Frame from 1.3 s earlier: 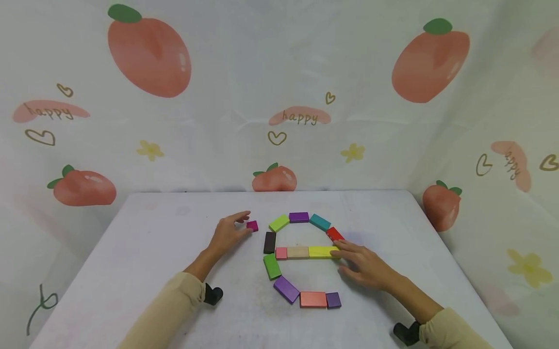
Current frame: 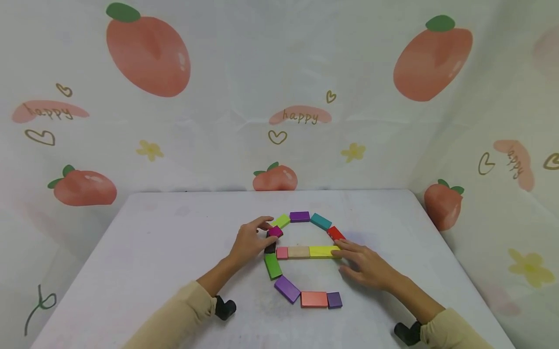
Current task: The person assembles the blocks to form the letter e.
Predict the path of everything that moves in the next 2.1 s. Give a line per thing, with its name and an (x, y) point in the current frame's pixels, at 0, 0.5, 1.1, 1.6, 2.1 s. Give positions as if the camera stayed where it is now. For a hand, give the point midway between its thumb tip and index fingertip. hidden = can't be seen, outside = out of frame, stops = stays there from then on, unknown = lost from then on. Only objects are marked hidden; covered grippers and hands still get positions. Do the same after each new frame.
small magenta block: (275, 233) (315, 261) (347, 289) (352, 299) (349, 299)
left hand: (273, 230) (314, 260) (349, 290) (354, 302) (352, 303)

